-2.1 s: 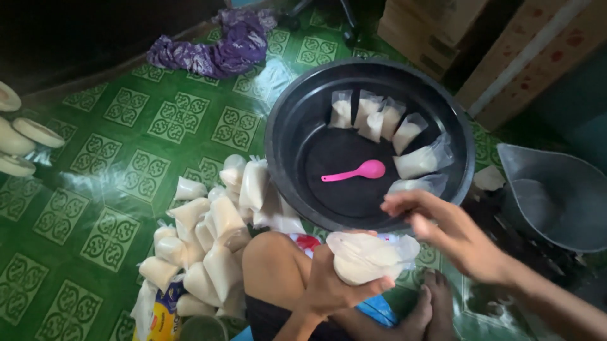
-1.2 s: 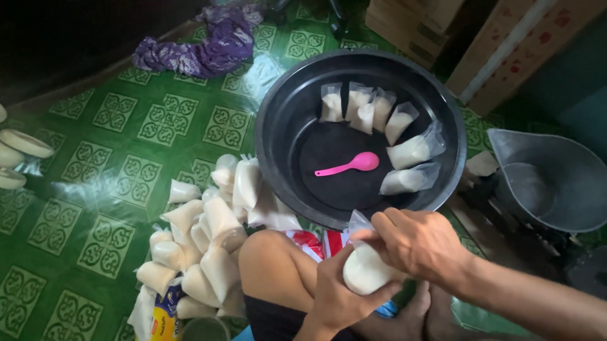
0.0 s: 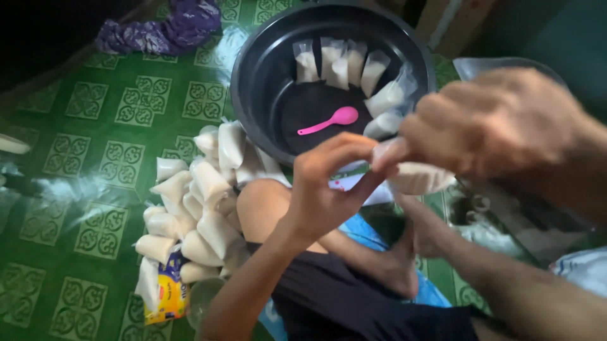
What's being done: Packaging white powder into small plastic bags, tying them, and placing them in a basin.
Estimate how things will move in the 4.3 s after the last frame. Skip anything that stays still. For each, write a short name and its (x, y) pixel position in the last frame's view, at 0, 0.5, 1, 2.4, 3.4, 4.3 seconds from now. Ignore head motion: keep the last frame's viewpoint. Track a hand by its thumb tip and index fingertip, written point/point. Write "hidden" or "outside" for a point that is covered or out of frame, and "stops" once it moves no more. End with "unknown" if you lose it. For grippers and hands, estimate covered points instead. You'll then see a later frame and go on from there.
small plastic bag of white powder: (417, 176) (428, 202) (374, 183) (269, 154) (264, 159) (280, 149)
left hand: (387, 176)/(385, 156) (388, 199)/(395, 174) (353, 152)/(352, 159) (275, 154)/(266, 130) (269, 148)/(268, 151) (269, 139)/(267, 143)
right hand: (392, 149)/(433, 135) (394, 165)/(440, 137) (350, 152)/(378, 135) (269, 125)/(267, 126) (275, 159)/(275, 138) (280, 150)/(282, 139)

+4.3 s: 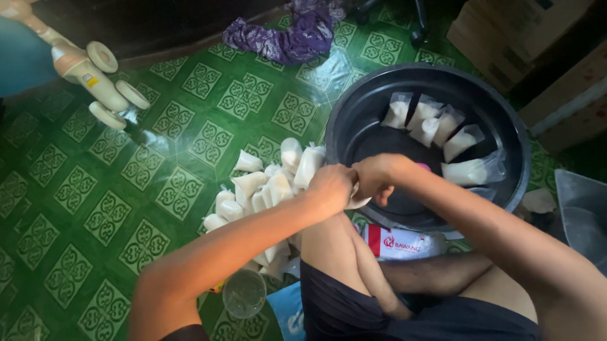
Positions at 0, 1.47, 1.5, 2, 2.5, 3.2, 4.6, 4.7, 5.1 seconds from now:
small plastic bag of white powder: (358, 199) (358, 202) (359, 202) (361, 202) (352, 211) hidden (364, 212) (366, 210) (361, 214)
left hand: (351, 187)/(348, 190) (347, 191)/(348, 193) (347, 191)/(349, 193) (348, 194)/(348, 190) (359, 208)/(349, 191) (356, 204)/(350, 201) (350, 199)/(346, 202) (352, 203)/(348, 207) (342, 214)/(340, 215)
right hand: (359, 202)/(361, 190) (376, 188)/(384, 195) (377, 188)/(384, 195) (378, 194)/(376, 195) (369, 196)/(372, 199) (363, 209)/(370, 201) (375, 198)/(384, 207) (377, 198)/(386, 207) (381, 214)/(387, 225)

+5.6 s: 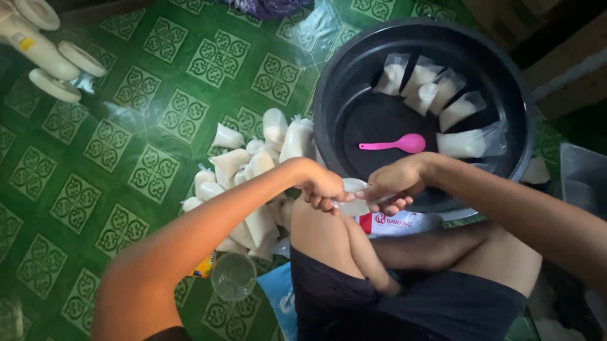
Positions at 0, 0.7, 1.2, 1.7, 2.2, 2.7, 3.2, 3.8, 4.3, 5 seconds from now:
small plastic bag of white powder: (353, 197) (354, 192) (352, 193) (357, 195) (413, 183) outside (472, 323) (413, 258) (367, 142) (428, 252)
left hand: (348, 199)/(333, 216) (357, 195)/(353, 214) (349, 202)/(348, 226) (351, 208)/(351, 229) (410, 192)/(389, 195) (579, 298)/(543, 321) (437, 289)/(421, 282) (419, 237)/(399, 247) (408, 182)/(388, 188) (402, 231)/(384, 238)
right hand: (363, 197)/(378, 212) (366, 191)/(374, 210) (367, 203)/(360, 226) (363, 209)/(358, 230) (408, 214)/(418, 209) (523, 279)/(500, 282) (485, 250)/(487, 256) (419, 261)/(451, 243) (401, 195)/(398, 213) (437, 189)/(427, 194)

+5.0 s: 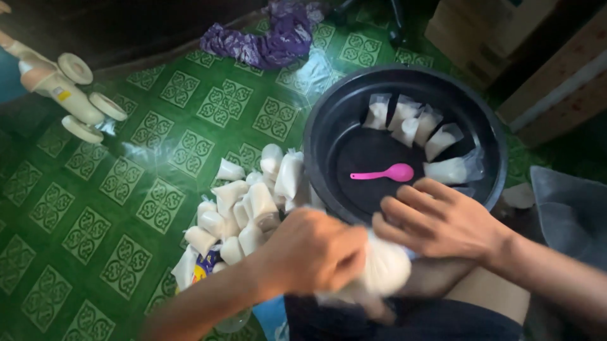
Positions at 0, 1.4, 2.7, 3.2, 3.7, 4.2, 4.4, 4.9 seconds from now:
small plastic bag of white powder: (381, 267) (342, 215) (340, 211) (338, 209) (337, 208) (340, 211) (341, 210) (341, 205)
left hand: (358, 249)/(342, 255) (340, 215)/(342, 210) (340, 201)/(334, 192) (342, 206)/(336, 196) (339, 205)/(340, 195) (343, 197)/(340, 198) (339, 194)/(336, 200) (337, 202)/(335, 192)
right hand: (390, 212)/(381, 217) (355, 218)/(345, 216) (349, 197)/(344, 196) (348, 207)/(346, 198) (346, 201)/(346, 199) (347, 203)/(349, 203) (352, 203)/(349, 203) (358, 200)/(355, 197)

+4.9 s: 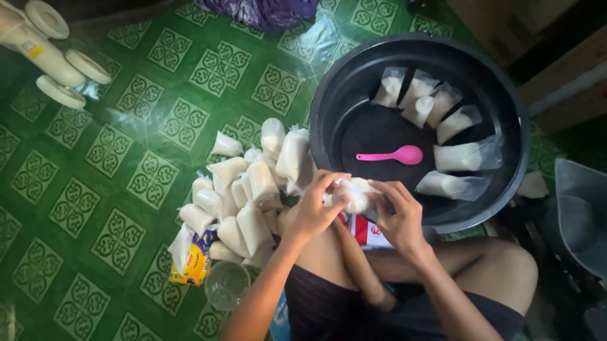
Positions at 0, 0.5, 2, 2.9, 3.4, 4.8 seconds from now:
left hand: (351, 193)/(348, 181) (351, 188)/(333, 194) (361, 189)/(350, 156) (356, 187)/(349, 165) (359, 192)/(363, 184) (360, 205)/(346, 175)
right hand: (372, 191)/(370, 189) (371, 199)/(372, 204) (363, 192)/(359, 193) (366, 200)/(363, 196) (354, 200)/(361, 199) (365, 201)/(367, 205)

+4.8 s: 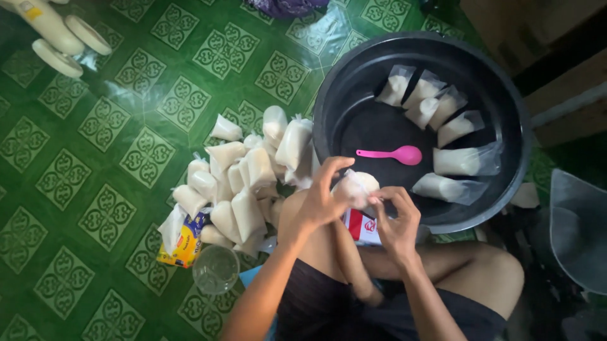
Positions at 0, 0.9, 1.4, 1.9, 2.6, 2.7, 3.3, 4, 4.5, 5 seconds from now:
small plastic bag of white powder: (358, 189) (276, 194) (236, 184) stops
small plastic bag of white powder: (446, 189) (446, 189) (446, 189) (446, 189) (440, 184) (438, 188) (422, 240) (405, 237) (405, 232) (398, 241)
left hand: (366, 197)/(354, 166) (248, 193)/(241, 194) (244, 200)/(235, 191) (323, 213)/(318, 193) (329, 202)/(324, 186) (338, 201)/(333, 186) (437, 272)/(436, 213) (435, 272)/(404, 207) (423, 277)/(397, 221) (409, 269)/(389, 226)
right hand: (371, 195)/(373, 198) (435, 219)/(432, 216) (413, 223)/(410, 218) (438, 217)/(437, 211) (466, 189)/(462, 190) (466, 191)/(461, 191) (469, 252)/(470, 239) (393, 257)/(362, 230) (361, 250)/(347, 228) (439, 231)/(430, 209)

